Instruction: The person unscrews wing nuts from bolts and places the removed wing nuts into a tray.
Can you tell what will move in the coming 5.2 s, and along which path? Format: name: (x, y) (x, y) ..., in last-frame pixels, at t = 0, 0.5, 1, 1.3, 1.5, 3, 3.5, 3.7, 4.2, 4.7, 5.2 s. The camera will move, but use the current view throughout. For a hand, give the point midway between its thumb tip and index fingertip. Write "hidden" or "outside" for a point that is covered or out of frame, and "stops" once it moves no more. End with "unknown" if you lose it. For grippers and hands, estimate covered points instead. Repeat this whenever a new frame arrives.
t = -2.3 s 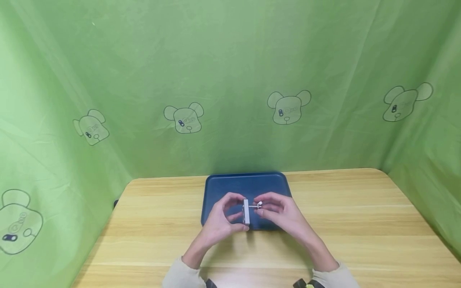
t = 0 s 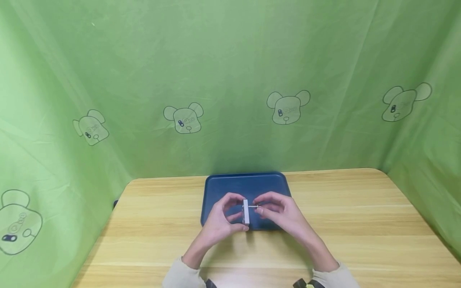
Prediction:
white block with bolt: (246, 212) (246, 211) (245, 211) (245, 211) (246, 211) (246, 210) (244, 206) stops
metal wing nut: (259, 206) (259, 205) (258, 205) (259, 205) (259, 206) (257, 205) (257, 200) (259, 199) stops
left hand: (257, 213) (257, 213) (256, 213) (257, 213) (257, 213) (257, 211) (255, 207) (256, 206) stops
right hand: (267, 205) (268, 204) (268, 203) (267, 203) (268, 202) (266, 203) (264, 200) (265, 198) (268, 195) stops

